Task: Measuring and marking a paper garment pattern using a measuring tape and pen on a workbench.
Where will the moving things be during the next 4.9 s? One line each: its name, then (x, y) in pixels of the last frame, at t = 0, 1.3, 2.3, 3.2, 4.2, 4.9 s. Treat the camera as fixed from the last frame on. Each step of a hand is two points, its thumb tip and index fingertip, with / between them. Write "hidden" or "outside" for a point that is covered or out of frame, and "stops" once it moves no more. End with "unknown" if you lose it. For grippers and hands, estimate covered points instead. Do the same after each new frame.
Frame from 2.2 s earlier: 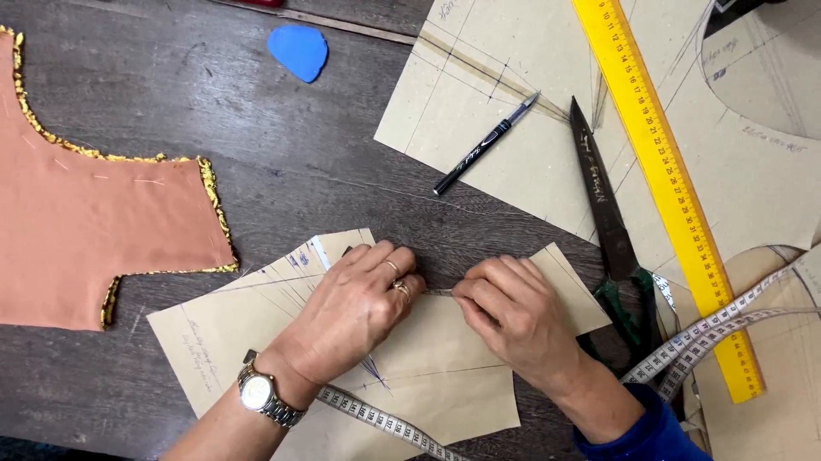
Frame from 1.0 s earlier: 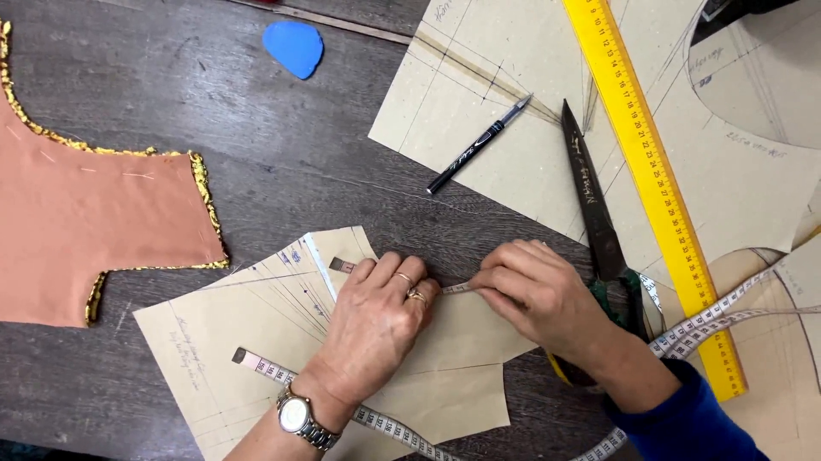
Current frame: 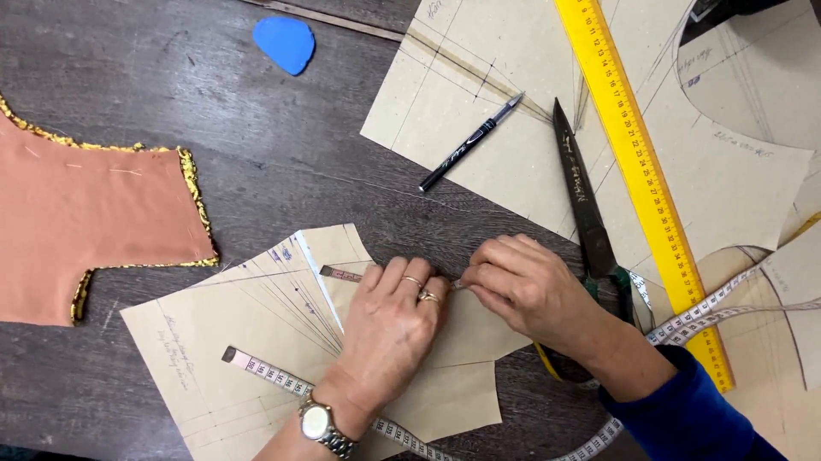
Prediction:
measuring tape: (677, 323) (702, 303) (708, 301) (721, 284) (716, 273) (713, 274)
left hand: (433, 284)/(433, 292) (444, 280)/(442, 287) (469, 271)/(475, 279) (477, 268)/(475, 281) (488, 269)/(483, 270) (489, 265)/(481, 270)
right hand: (468, 281)/(468, 279) (497, 270)/(499, 267) (498, 271)/(498, 265) (549, 244)/(547, 243) (556, 240)/(554, 242) (555, 244)/(554, 243)

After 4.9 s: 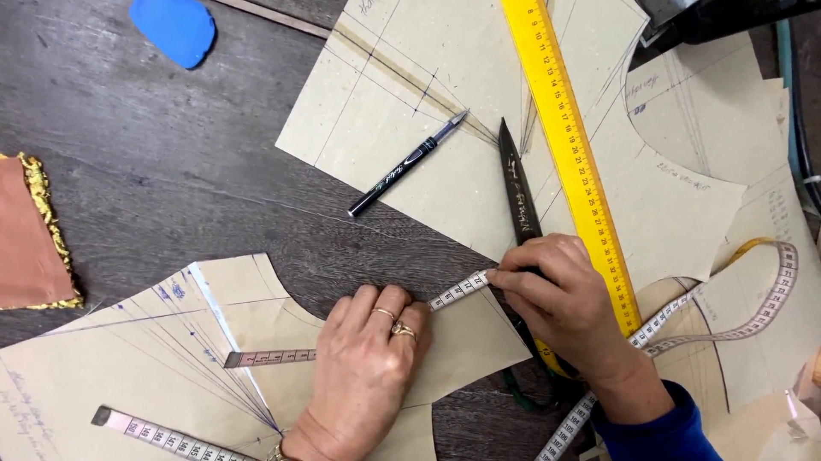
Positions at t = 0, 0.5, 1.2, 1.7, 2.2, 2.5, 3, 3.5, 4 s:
measuring tape: (654, 325) (647, 322) (645, 320) (645, 320) (658, 326) (668, 339) (600, 436) (702, 342) (657, 373)
black pen: (408, 163) (408, 163) (408, 163) (408, 163) (408, 163) (408, 163) (408, 163) (479, 106) (496, 350)
left hand: (423, 305)/(415, 309) (425, 305)/(416, 305) (426, 301)/(419, 305) (426, 301)/(418, 307) (424, 308)/(417, 310) (422, 311)/(412, 320) (418, 322)/(408, 327) (411, 326)/(408, 322) (330, 274)/(334, 269)
right hand: (496, 279)/(495, 279) (499, 276)/(495, 277) (496, 276)/(495, 275) (495, 276)/(495, 277) (496, 278)/(497, 279) (494, 279)/(498, 283) (470, 207)/(447, 168) (464, 154)/(473, 146) (452, 340)/(453, 331)

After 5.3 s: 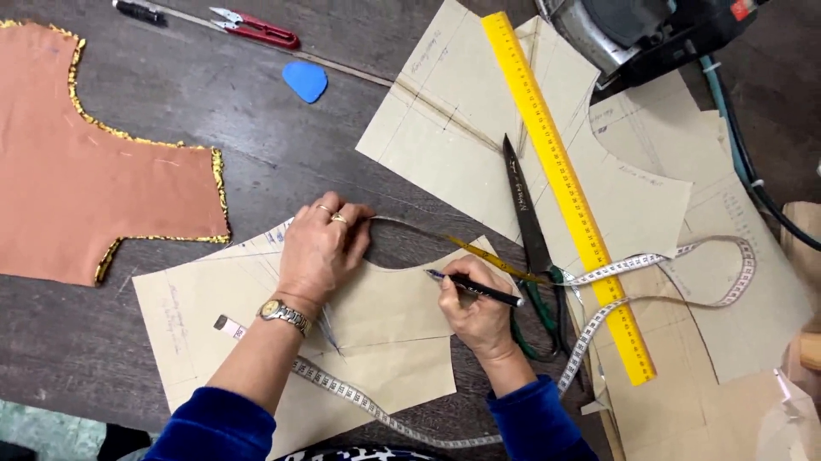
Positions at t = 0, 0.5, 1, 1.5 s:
measuring tape: (590, 277) (601, 280) (410, 232) (477, 252)
black pen: (475, 287) (476, 293) (457, 265) (442, 242)

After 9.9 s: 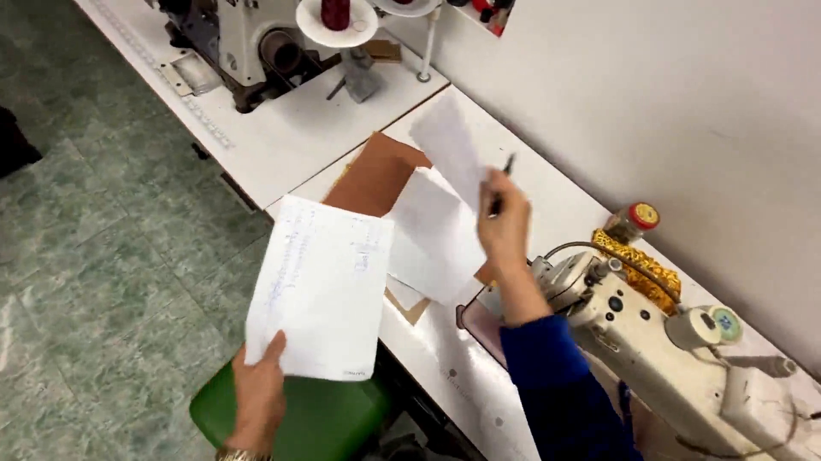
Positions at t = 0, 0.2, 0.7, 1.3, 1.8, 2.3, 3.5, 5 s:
black pen: (502, 186) (624, 235) outside outside hidden hidden hidden outside
white paper sheet with dense notes: (449, 147) (546, 162) outside outside hidden hidden outside outside
white paper sheet with sparse writing: (321, 288) (385, 254) (481, 318) hidden hidden hidden hidden hidden
left hand: (283, 332)/(273, 328) (348, 282)/(335, 279) outside outside unknown
right hand: (486, 195)/(478, 179) (592, 222)/(592, 207) outside outside unknown

